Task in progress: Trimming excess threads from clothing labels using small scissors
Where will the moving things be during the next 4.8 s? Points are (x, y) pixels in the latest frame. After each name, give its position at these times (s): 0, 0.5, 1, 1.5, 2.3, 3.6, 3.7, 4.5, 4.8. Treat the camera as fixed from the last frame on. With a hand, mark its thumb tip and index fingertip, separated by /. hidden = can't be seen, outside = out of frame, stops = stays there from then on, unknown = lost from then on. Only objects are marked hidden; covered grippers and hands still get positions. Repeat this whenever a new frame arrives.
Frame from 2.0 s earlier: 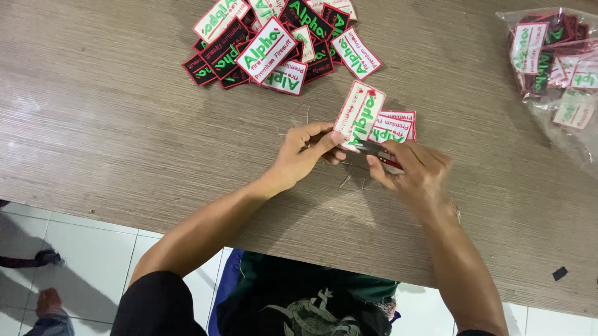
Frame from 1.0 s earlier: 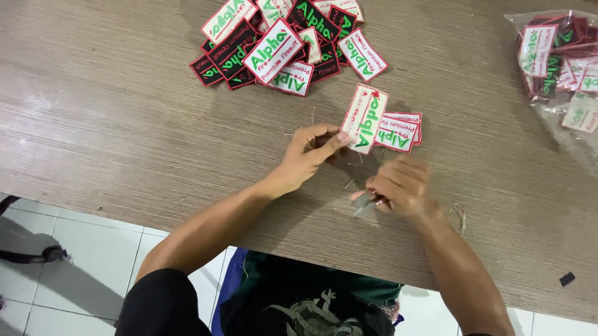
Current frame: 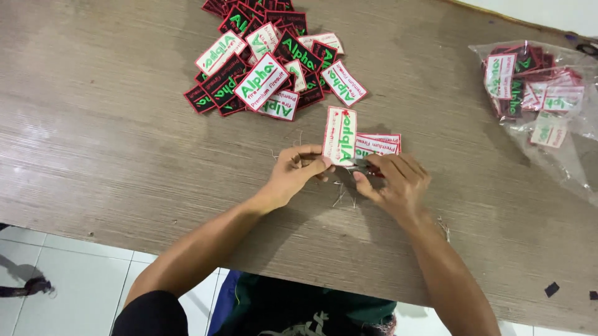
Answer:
red-handled thread snips: (367, 168) (361, 169) (367, 166) (380, 165) (372, 168) (382, 164) (388, 160) (386, 157) (381, 156)
white Alpha label with red border: (340, 136) (342, 140) (342, 139) (344, 142) (344, 142) (354, 148) (347, 147) (343, 148) (338, 147)
left hand: (329, 162)/(333, 152) (332, 164)/(337, 152) (331, 163)/(333, 147) (331, 161)/(336, 147) (328, 160)/(335, 149) (325, 163)/(339, 156) (326, 161)/(327, 145) (327, 154)/(325, 147) (313, 141)/(321, 143)
right hand: (355, 171)/(369, 160) (350, 172)/(364, 165) (363, 170)/(364, 164) (365, 162)/(368, 161) (359, 160)/(354, 168) (355, 164)/(360, 154) (355, 156)/(360, 151) (367, 152)/(362, 155) (359, 151)/(358, 153)

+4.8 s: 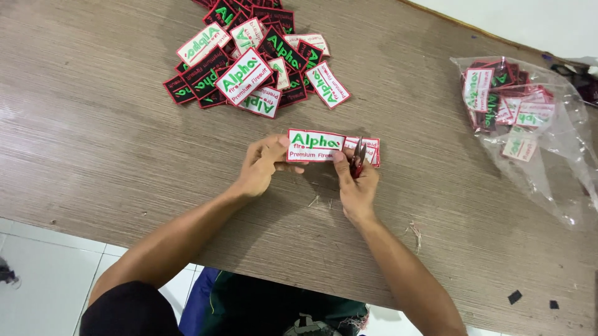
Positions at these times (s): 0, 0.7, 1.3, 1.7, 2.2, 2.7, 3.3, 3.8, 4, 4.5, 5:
red-handled thread snips: (358, 159) (373, 155) (367, 150) (333, 170) (353, 161) (375, 162) (372, 163) (389, 152) (376, 145) (389, 150) (367, 164)
white Alpha label with red border: (316, 147) (333, 140) (331, 143) (333, 149) (334, 146) (334, 147) (330, 148) (262, 79) stops
white Alpha label with red border: (362, 152) (362, 152) (362, 152) (362, 152) (362, 152) (362, 152) (362, 152) (362, 152) (346, 155) (359, 154) (338, 170)
left hand: (291, 138)/(298, 142) (310, 158)/(313, 156) (306, 155)/(311, 153) (308, 159)/(313, 160) (308, 159)/(314, 159) (306, 156)/(311, 155) (304, 151)/(309, 150) (281, 127)/(291, 128) (307, 158)/(310, 154) (310, 158)/(314, 144) (333, 160)/(331, 170)
right hand: (336, 152)/(336, 154) (354, 146)/(355, 148) (364, 157)/(372, 148) (323, 168)/(338, 163) (344, 161)/(357, 157) (360, 152)/(354, 163) (351, 158)/(351, 168) (389, 140)/(377, 143) (351, 151)/(377, 137) (379, 141)/(379, 146) (347, 152)/(348, 168)

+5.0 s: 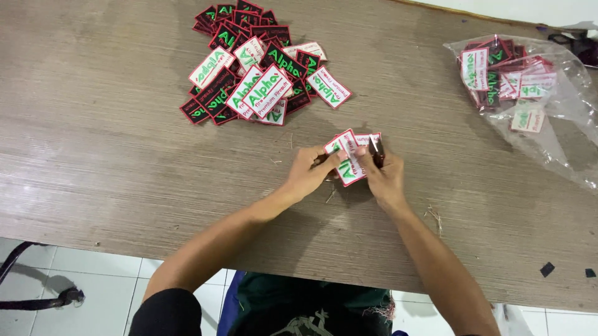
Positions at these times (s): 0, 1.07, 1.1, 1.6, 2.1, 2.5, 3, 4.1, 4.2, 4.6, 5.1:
red-handled thread snips: (376, 153) (378, 167) (377, 166) (383, 160) (394, 155) (377, 164) (385, 164) (374, 166) stops
white Alpha label with red border: (348, 158) (344, 167) (345, 166) (349, 147) (352, 149) (339, 158) (336, 154) stops
left hand: (343, 154)/(342, 164) (311, 131)/(323, 143) (308, 131)/(322, 144) (341, 155)/(342, 150) (341, 157)/(341, 153) (341, 164)/(340, 161) (340, 159)/(333, 166) stops
right hand: (355, 145)/(359, 160) (360, 163)/(365, 177) (361, 162)/(364, 177) (365, 153)/(363, 163) (376, 146)/(372, 150) (358, 158)/(358, 157) (368, 157)/(366, 160) (361, 161)/(366, 166) stops

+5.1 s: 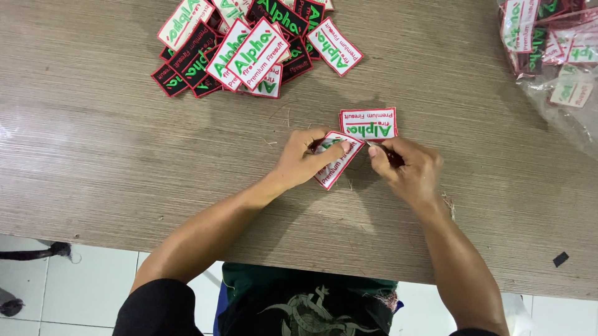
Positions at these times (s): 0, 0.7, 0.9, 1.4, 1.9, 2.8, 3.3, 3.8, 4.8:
red-handled thread snips: (388, 153) (385, 157) (373, 165) (386, 154) (396, 150) (400, 154) (394, 156) (374, 156) (406, 149)
white Alpha label with red border: (337, 160) (338, 148) (338, 142) (356, 126) (369, 117) (383, 113) (368, 132) (371, 137) (365, 142)
left hand: (342, 146)/(340, 147) (336, 127)/(338, 142) (327, 116)/(331, 141) (314, 111)/(328, 107) (341, 133)/(334, 107) (345, 137)/(323, 98) (347, 145)/(328, 111) (349, 152)/(342, 114) (342, 141)/(339, 135)
right hand: (373, 145)/(382, 154) (367, 149)/(367, 152) (350, 162)/(356, 162) (366, 147)/(365, 155) (372, 141)/(372, 148) (377, 141)/(377, 148) (390, 158)/(396, 146) (359, 157)/(375, 147) (405, 143)/(403, 136)

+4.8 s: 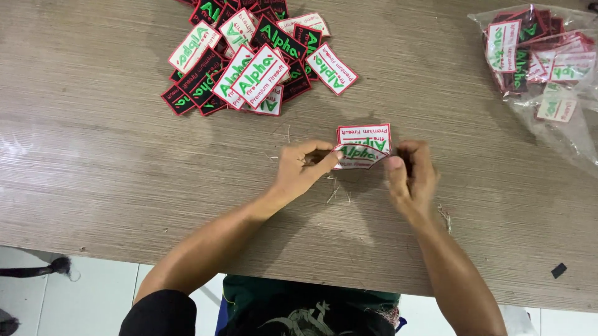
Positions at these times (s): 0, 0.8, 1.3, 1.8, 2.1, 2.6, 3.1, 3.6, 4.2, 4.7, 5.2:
red-handled thread snips: (400, 162) (382, 173) (383, 169) (367, 195) (374, 175) (359, 164) (408, 154) (396, 162) (390, 163) (383, 169) (370, 152)
white Alpha label with red border: (361, 156) (363, 156) (354, 168) (368, 157) (352, 138) (350, 135) (358, 144) (349, 158) (349, 158) (341, 163) (341, 164)
left hand: (339, 155)/(336, 150) (338, 161)/(346, 159) (348, 174)/(349, 172) (336, 149)/(333, 128) (337, 143)/(329, 116) (333, 141)/(329, 118) (334, 146)/(332, 124) (309, 128)/(315, 114) (343, 165)/(340, 165) (339, 156)/(339, 157) (343, 156)/(341, 152)
right hand: (398, 157)/(397, 150) (367, 167)/(375, 165) (378, 163)/(369, 157) (375, 168)/(376, 177) (363, 188)/(381, 161) (351, 167)/(367, 161) (379, 149)/(392, 151) (360, 162)/(385, 163) (354, 164)/(377, 166) (362, 167)/(381, 157) (365, 157)/(376, 142)

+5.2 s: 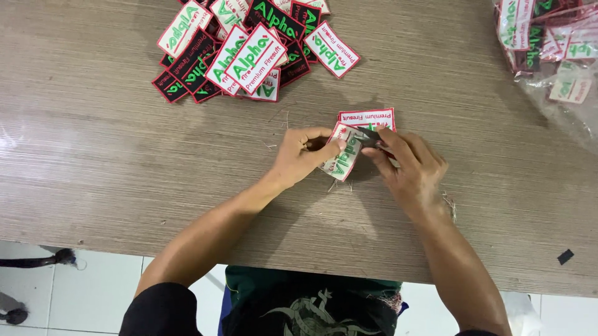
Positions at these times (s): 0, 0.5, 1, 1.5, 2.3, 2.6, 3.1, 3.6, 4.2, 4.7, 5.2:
red-handled thread snips: (372, 139) (367, 144) (360, 142) (361, 155) (400, 144) (393, 151) (368, 150) (360, 144) (356, 144) (389, 148) (409, 139)
white Alpha label with red border: (342, 152) (342, 160) (341, 160) (344, 150) (362, 138) (362, 141) (347, 135) (347, 133) (347, 136) (355, 132) (375, 126)
left hand: (344, 144)/(342, 140) (347, 151)/(347, 146) (345, 149)/(345, 145) (336, 134)/(342, 129) (340, 134)/(342, 134) (344, 142)/(341, 149) (328, 120)/(334, 137) (331, 120)/(332, 135) (336, 126)/(334, 134) (330, 123)/(330, 132) (347, 150)/(354, 147)
right hand: (367, 144)/(379, 128) (359, 148)/(372, 132) (360, 148)/(370, 141) (352, 156)/(369, 147) (379, 135)/(379, 148) (374, 138)/(378, 146) (355, 150)/(374, 144) (351, 150)/(370, 141) (355, 148)/(369, 145) (356, 139)/(361, 156) (380, 133)/(384, 149)

